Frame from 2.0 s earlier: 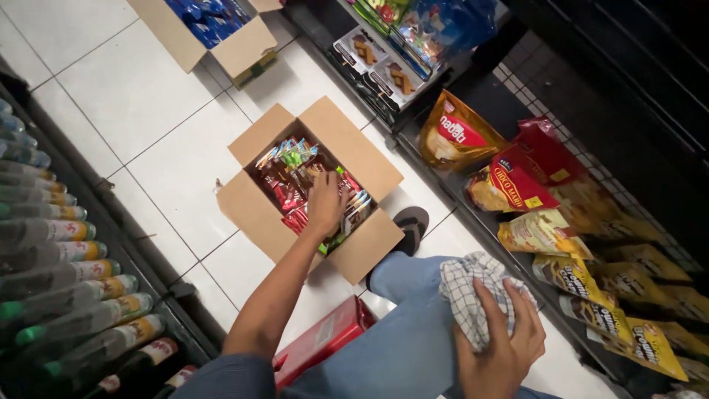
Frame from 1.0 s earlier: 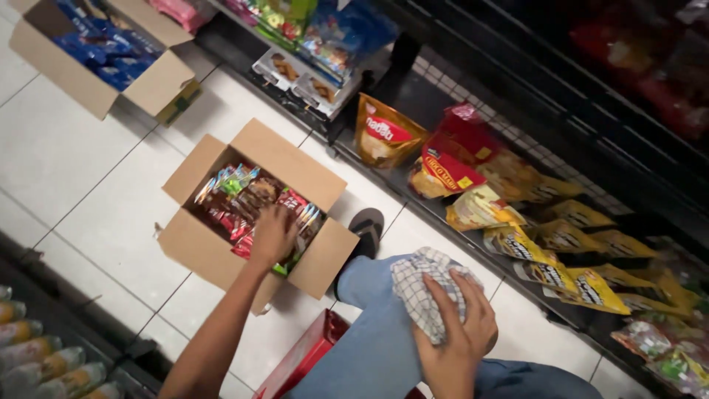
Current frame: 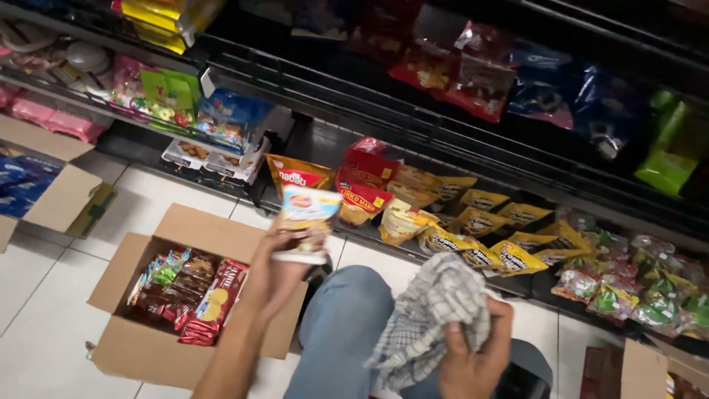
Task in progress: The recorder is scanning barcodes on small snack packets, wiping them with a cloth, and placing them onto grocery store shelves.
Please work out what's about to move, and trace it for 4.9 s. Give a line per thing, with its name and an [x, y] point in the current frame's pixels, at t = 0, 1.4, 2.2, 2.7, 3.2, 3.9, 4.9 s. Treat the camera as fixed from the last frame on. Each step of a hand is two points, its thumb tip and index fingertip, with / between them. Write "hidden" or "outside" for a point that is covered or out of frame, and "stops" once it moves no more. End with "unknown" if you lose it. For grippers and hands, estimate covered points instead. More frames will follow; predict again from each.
white checkered cloth: [434, 316] [439, 295] [419, 297] [427, 291] [442, 284] [442, 287] [457, 306]
Malkist cracker packet: [307, 225] [455, 261] [433, 249] [432, 244] [423, 247] [420, 249] [416, 248]
left hand: [287, 235]/[302, 210] [418, 273]/[446, 270] [378, 236]/[433, 234] [375, 234]/[432, 232] [375, 232]/[428, 228] [397, 242]/[428, 243] [399, 246]/[416, 240]
right hand: [449, 317]/[474, 301] [440, 312]/[453, 274] [419, 321]/[415, 288] [424, 317]/[417, 283] [434, 314]/[426, 285] [439, 317]/[427, 284] [483, 316]/[474, 278]

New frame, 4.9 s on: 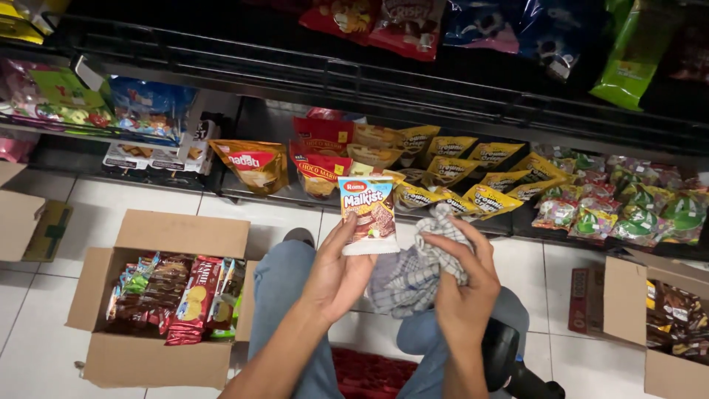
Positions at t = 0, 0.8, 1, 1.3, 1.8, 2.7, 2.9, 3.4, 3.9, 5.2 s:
white checkered cloth: [419, 266] [422, 267] [417, 264] [407, 277] [400, 253] [387, 267] [391, 257] [402, 247] [378, 257] [395, 278]
Malkist cracker packet: [369, 214] [374, 216] [380, 220] [385, 224] [379, 234] [377, 225] [383, 221] [379, 253] [371, 221] [346, 223]
left hand: [350, 215]/[370, 205] [355, 218]/[377, 208] [359, 220]/[383, 209] [363, 222]/[383, 213] [360, 219]/[399, 210] [349, 211]/[400, 210] [356, 215]/[405, 213] [364, 224]/[403, 221] [345, 212]/[397, 206] [329, 202]/[366, 189]
right hand: [447, 271]/[431, 235] [443, 260]/[432, 232] [435, 263]/[423, 235] [433, 271]/[421, 239] [405, 271]/[391, 235] [391, 288]/[370, 271] [397, 272]/[374, 246] [406, 269]/[389, 226] [384, 280]/[364, 252] [411, 277]/[385, 250]

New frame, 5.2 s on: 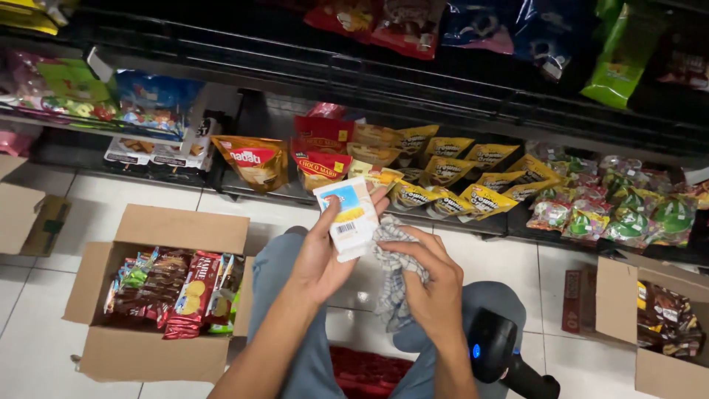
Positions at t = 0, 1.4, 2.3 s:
white checkered cloth: [395, 269] [370, 272] [312, 270]
Malkist cracker packet: [349, 218] [281, 209] [378, 222]
black barcode scanner: [496, 349] [496, 349] [455, 328]
left hand: [333, 197]/[368, 186] [209, 196]/[285, 156] [334, 186]/[407, 187]
right hand: [411, 270]/[387, 243] [311, 326]/[316, 277] [441, 351]/[446, 332]

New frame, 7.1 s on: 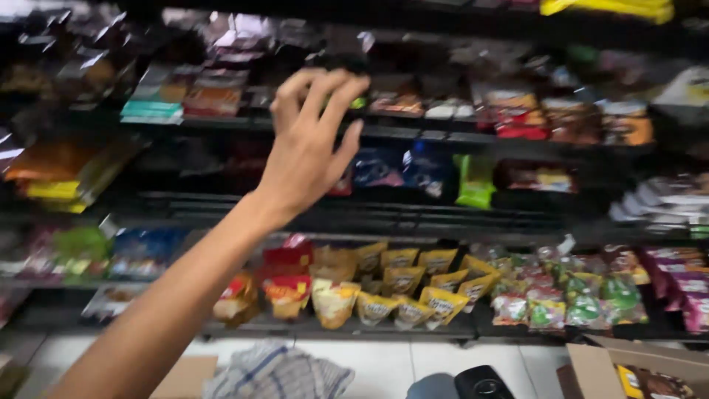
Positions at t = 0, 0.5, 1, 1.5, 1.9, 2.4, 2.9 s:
white checkered cloth: [279, 375] [279, 375] [279, 375] outside [271, 397] [332, 380] [348, 352]
Malkist cracker packet: hidden hidden outside outside outside [265, 335] [327, 380]
left hand: [357, 132]/[360, 88] [163, 362]/[163, 347] outside outside outside [249, 340]/[258, 316] [305, 356]/[349, 351]

